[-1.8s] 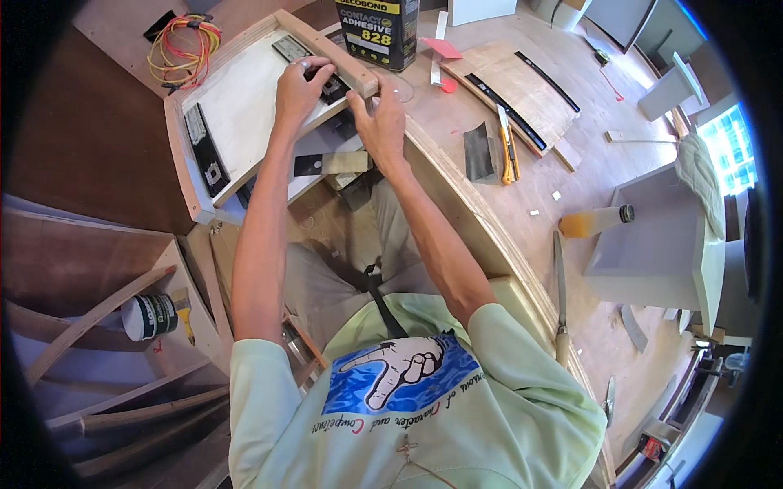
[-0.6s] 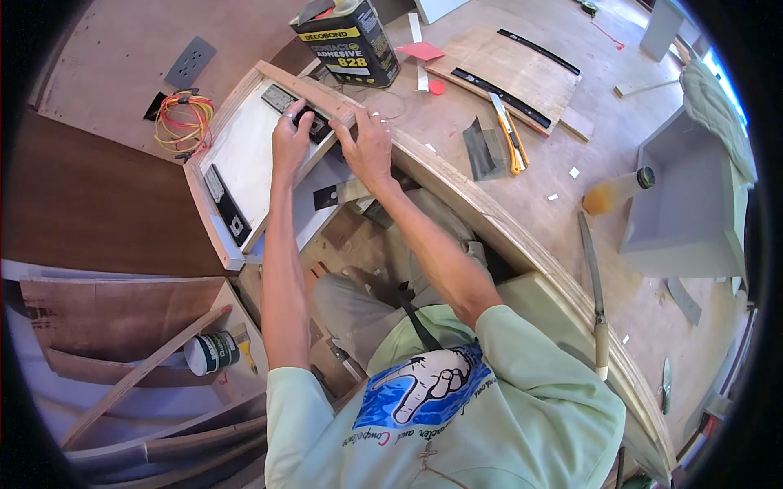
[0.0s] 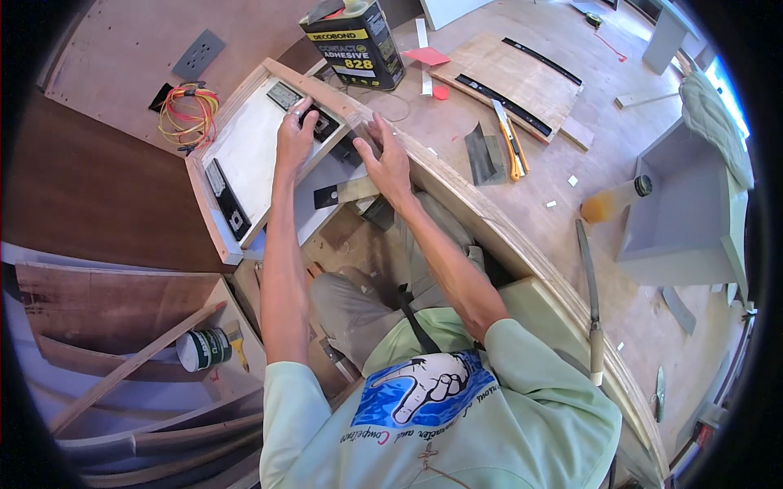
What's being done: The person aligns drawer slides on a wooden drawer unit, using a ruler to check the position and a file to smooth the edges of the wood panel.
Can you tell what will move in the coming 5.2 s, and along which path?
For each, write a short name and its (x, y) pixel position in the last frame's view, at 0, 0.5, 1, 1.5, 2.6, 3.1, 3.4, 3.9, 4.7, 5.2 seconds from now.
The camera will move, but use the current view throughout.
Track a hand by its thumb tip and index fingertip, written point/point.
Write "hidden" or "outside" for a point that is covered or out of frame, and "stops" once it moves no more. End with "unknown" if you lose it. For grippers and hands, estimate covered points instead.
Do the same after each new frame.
right hand: (356, 142)/(377, 114) (333, 122)/(355, 93) (331, 116)/(347, 101) (335, 115)/(353, 101) (337, 113)/(353, 102) (344, 131)/(356, 109) (343, 133)/(359, 112) (361, 130)/(362, 123) (369, 182)/(357, 179) (364, 257)/(356, 252)

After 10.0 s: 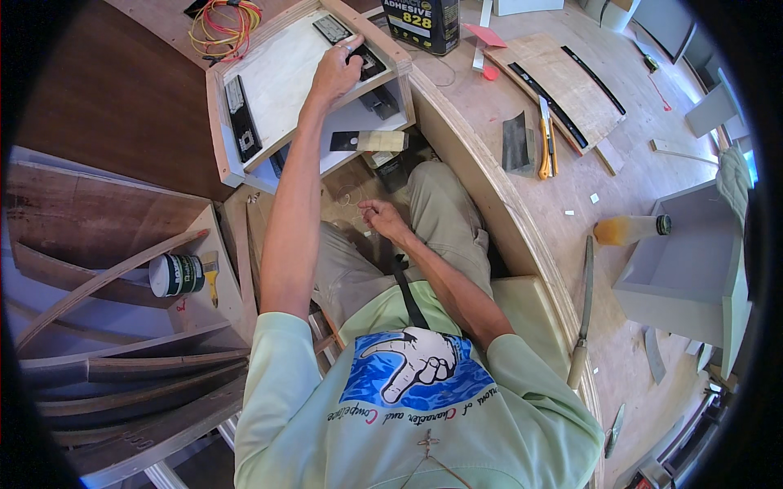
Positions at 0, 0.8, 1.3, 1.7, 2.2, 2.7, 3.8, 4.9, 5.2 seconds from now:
left hand: (356, 57)/(360, 37) (362, 57)/(366, 39) (362, 57)/(365, 39) (361, 57)/(363, 38) (360, 58)/(362, 39) (360, 57)/(363, 39) (360, 58)/(363, 37) (347, 64)/(352, 51) (347, 51)/(353, 36)
right hand: (364, 212)/(358, 206) (365, 213)/(359, 208) (365, 214)/(359, 210) (364, 215)/(357, 209) (363, 216)/(357, 209) (363, 214)/(357, 210) (364, 214)/(358, 208) (364, 225)/(356, 212) (482, 232)/(478, 206)

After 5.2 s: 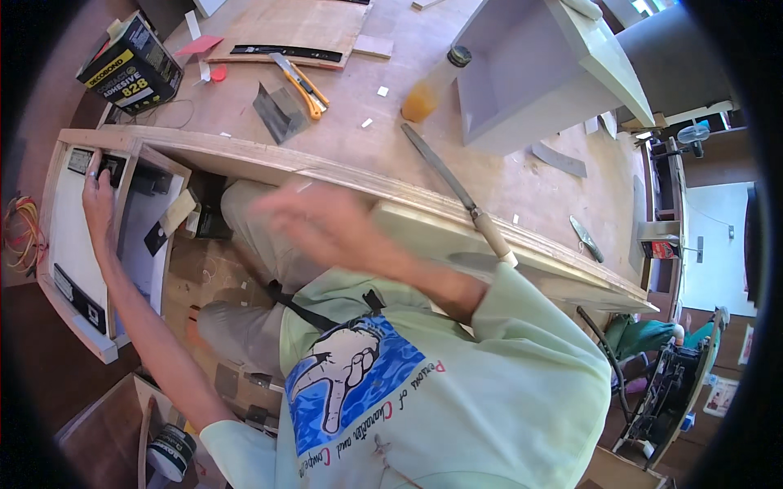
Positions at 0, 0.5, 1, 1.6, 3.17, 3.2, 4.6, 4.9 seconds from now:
metal file with wooden handle: (460, 192) (451, 172) (344, 145) (109, 249) (175, 226) (176, 225) (88, 246) (69, 241)
left hand: (98, 176)/(95, 157) (111, 163)/(106, 146) (56, 255)/(44, 237) (82, 338)/(77, 329) (114, 354)/(89, 355) (115, 355)/(89, 356) (124, 359)/(95, 349) (124, 356)/(94, 345)
right hand: (281, 223)/(255, 208) (448, 169)/(451, 162) (357, 148)/(347, 139) (119, 214)/(116, 220) (174, 222)/(166, 225) (175, 222)/(168, 225) (84, 241)/(83, 247) (67, 230)/(69, 237)

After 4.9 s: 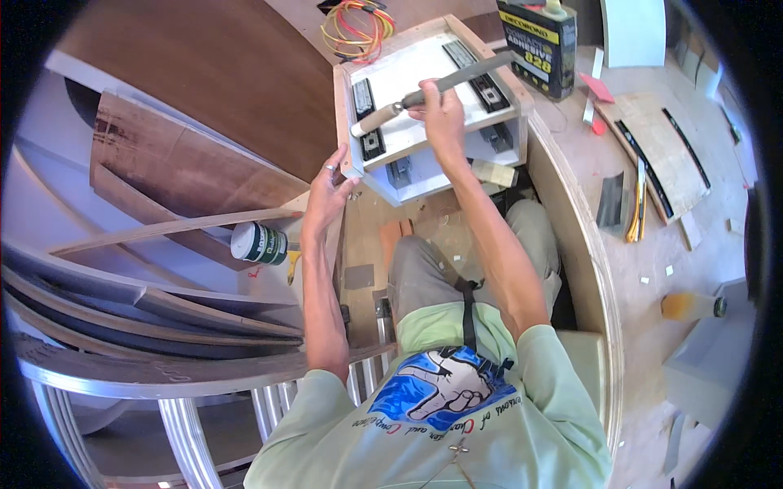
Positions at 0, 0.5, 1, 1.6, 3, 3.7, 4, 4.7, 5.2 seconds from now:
metal file with wooden handle: (431, 89) (416, 121) (411, 121) (409, 119) (411, 124) (409, 119) (392, 129) (404, 136) (407, 147)
left hand: (357, 180)/(345, 146) (323, 121)/(324, 107) (343, 112)/(353, 105) (339, 111)/(353, 107) (334, 118)/(354, 105) (328, 117)/(349, 105) (322, 124)/(339, 111) (325, 131)/(344, 114) (336, 128)/(347, 116)
right hand: (432, 81)/(423, 84) (388, 98)/(393, 111) (384, 116)/(399, 123) (382, 116)/(400, 116) (399, 121)/(426, 132) (402, 120)/(416, 126) (382, 128)/(411, 134) (399, 141)/(410, 142) (398, 148)/(419, 149)

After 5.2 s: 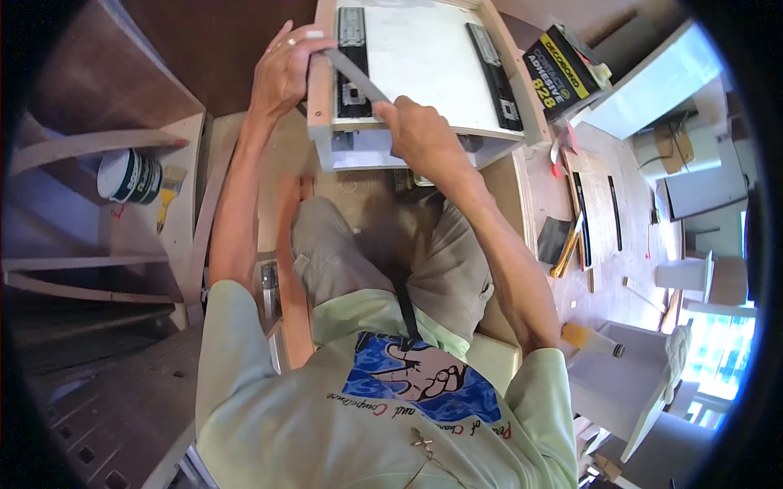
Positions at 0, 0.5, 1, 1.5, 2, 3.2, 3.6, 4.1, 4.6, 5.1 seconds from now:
metal file with wooden handle: (396, 115) (404, 126) (408, 119) (401, 117) (392, 75) (379, 93) (367, 100) (407, 106) (379, 115) (385, 119)
left hand: (317, 49)/(336, 40) (326, 53)/(357, 46) (326, 47)/(354, 44) (319, 41)/(350, 41) (304, 37)/(326, 28) (277, 62)/(302, 49) (268, 67)/(296, 54) (288, 68)/(315, 58) (272, 80)/(302, 65) (284, 75)/(313, 65)
right hand: (384, 110)/(402, 119) (395, 115)/(404, 146) (395, 116)/(406, 139) (393, 123)/(395, 130) (383, 71)/(400, 88) (379, 103)/(384, 105) (363, 101)/(379, 107) (386, 113)/(403, 117) (377, 122)/(393, 126) (383, 127)/(395, 128)

